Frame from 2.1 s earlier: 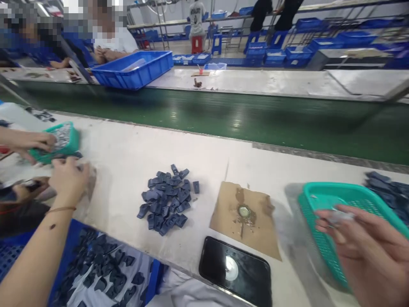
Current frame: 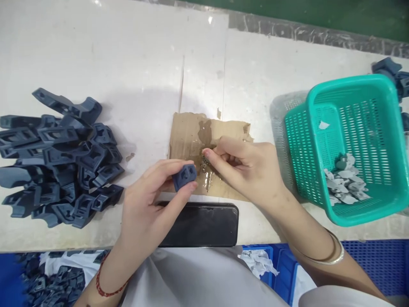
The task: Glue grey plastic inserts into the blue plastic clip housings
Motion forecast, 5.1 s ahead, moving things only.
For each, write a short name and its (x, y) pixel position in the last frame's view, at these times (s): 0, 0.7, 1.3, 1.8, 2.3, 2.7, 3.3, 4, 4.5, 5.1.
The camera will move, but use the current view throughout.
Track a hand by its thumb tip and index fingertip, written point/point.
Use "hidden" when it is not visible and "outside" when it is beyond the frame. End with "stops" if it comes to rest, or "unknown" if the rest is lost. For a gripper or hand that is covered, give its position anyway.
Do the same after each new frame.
blue plastic clip housing: (185, 177) (190, 181) (188, 183) (183, 182) (189, 181) (250, 105) stops
grey plastic insert: hidden (206, 171) (198, 176) (197, 176) (204, 179) (255, 119) stops
grey plastic insert: hidden hidden hidden hidden hidden hidden hidden outside (246, 155) (229, 140)
left hand: (190, 182)/(193, 169) (194, 184)/(197, 174) (193, 185)/(198, 180) (190, 190)/(197, 184) (198, 192)/(207, 181) (106, 161)/(93, 141) unknown
right hand: (206, 153)/(225, 170) (202, 156)/(230, 176) (188, 167)/(216, 187) (196, 169)/(213, 188) (201, 179)/(215, 195) (275, 108)/(264, 129) (325, 167)/(331, 168) (403, 155)/(390, 134) (241, 139)/(248, 145) (225, 136)/(230, 138)

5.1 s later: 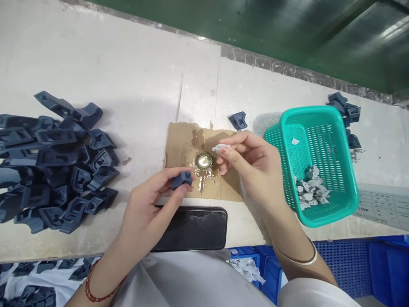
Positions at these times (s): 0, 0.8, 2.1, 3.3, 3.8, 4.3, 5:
blue plastic clip housing: (181, 180) (184, 181) (183, 177) (223, 120) stops
grey plastic insert: (221, 149) (212, 162) hidden (214, 121) stops
blue plastic clip housing: hidden hidden hidden (137, 168) (177, 185) (177, 182) (174, 183)
grey plastic insert: hidden hidden hidden hidden (294, 152) (220, 155) (211, 160)
left hand: (187, 183)/(191, 173) (182, 182)/(190, 188) (181, 181)/(191, 177) (146, 179)/(131, 155) (187, 191)/(188, 176) (187, 186)/(184, 177) (182, 185)/(182, 171)
right hand: (218, 146)/(221, 148) (209, 155)/(214, 166) (188, 173)/(191, 180) (289, 173)/(290, 176) (311, 154)/(300, 142) (222, 150)/(209, 150) (212, 159)/(216, 164)

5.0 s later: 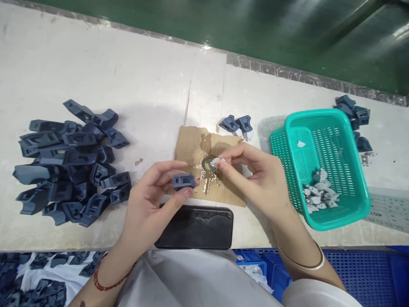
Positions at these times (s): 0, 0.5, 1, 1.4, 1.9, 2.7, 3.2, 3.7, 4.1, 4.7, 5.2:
blue plastic clip housing: (183, 182) (185, 180) (184, 184) (185, 182) (189, 183) (189, 179) (203, 176) (200, 109) stops
grey plastic insert: (217, 162) (213, 165) (225, 160) (212, 173) (200, 179) (204, 174) (212, 171) (209, 101) stops
blue plastic clip housing: hidden hidden hidden hidden hidden hidden hidden hidden (112, 144) (131, 142) (189, 176)
grey plastic insert: hidden hidden hidden hidden hidden hidden hidden hidden (317, 179) (308, 171) (268, 166)
left hand: (191, 184)/(190, 171) (188, 183)/(189, 165) (188, 185)/(190, 176) (190, 186)/(199, 176) (190, 187)/(205, 182) (192, 184)/(196, 176) (213, 178)/(209, 176) (190, 121)/(190, 100) (127, 148)/(130, 133) (142, 156)/(133, 139) (197, 183)/(194, 170)
right hand: (219, 161)/(222, 165) (213, 167)/(216, 176) (226, 155)/(230, 158) (213, 167)/(217, 170) (202, 181)/(204, 184) (205, 178)/(214, 183) (240, 175)/(234, 171) (306, 185)/(306, 187) (310, 186)/(316, 187) (324, 153)/(295, 162) (214, 158)/(215, 166)

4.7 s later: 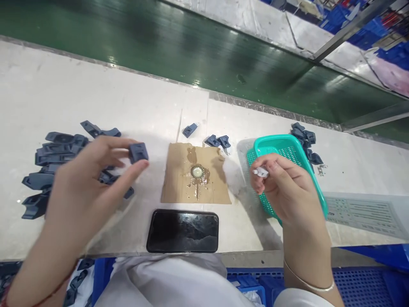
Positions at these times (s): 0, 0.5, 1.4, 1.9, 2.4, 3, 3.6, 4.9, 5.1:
blue plastic clip housing: (138, 153) (181, 181) (178, 182) (173, 183) (171, 181) (184, 194) (184, 196) (177, 135) (176, 125)
grey plastic insert: (261, 172) (238, 171) (207, 168) (209, 168) (208, 170) (196, 184) (194, 189) (188, 134) (187, 126)
left hand: (146, 162)/(139, 150) (187, 187)/(185, 177) (184, 189)/(185, 176) (185, 193)/(186, 178) (182, 183)/(183, 181) (188, 192)/(185, 211) (193, 194)/(189, 213) unknown
right hand: (266, 160)/(254, 168) (201, 167)/(202, 174) (207, 159)/(207, 167) (208, 159)/(209, 167) (208, 160)/(208, 168) (197, 174)/(195, 183) (194, 181)/(196, 190) (285, 180)/(276, 179) (279, 192)/(270, 192)

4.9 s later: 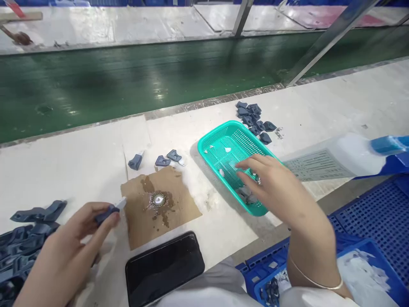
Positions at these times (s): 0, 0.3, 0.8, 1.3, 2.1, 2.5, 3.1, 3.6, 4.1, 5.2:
blue plastic clip housing: (118, 182) (114, 172) stops
grey plastic insert: (129, 175) (127, 166) (127, 171) stops
blue plastic clip housing: hidden hidden (23, 239) (47, 230) (134, 230) (135, 229) (142, 229) (143, 231) (142, 231) (113, 177)
grey plastic insert: hidden hidden hidden (204, 180) (179, 191) (169, 195) (155, 217) (155, 220) (158, 219) (128, 177)
right hand: (234, 174)/(231, 174) (245, 180)/(240, 181) (244, 183)/(246, 182) (185, 184)/(188, 177) (151, 205)/(157, 213) (153, 197)/(160, 203) (130, 218)/(145, 223) (138, 225)/(143, 230) (139, 223)/(153, 230) (240, 192)/(239, 195)

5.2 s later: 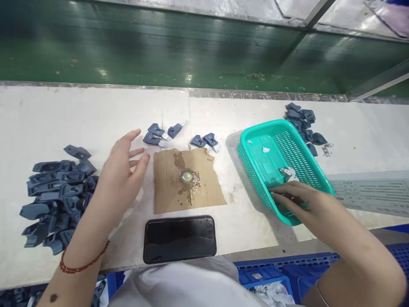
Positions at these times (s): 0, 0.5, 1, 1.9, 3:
blue plastic clip housing: hidden (109, 212) (147, 203) (166, 192) (169, 193)
grey plastic insert: hidden (284, 182) (189, 176) (191, 175) (174, 187)
left hand: (147, 153)/(142, 133) (116, 213)/(122, 203) (156, 205)/(151, 200) (172, 197)/(172, 192) (174, 197)/(175, 193)
right hand: (273, 194)/(266, 197) (281, 174)/(281, 170) (187, 168)/(195, 175) (189, 168)/(197, 178) (174, 181)/(183, 193)

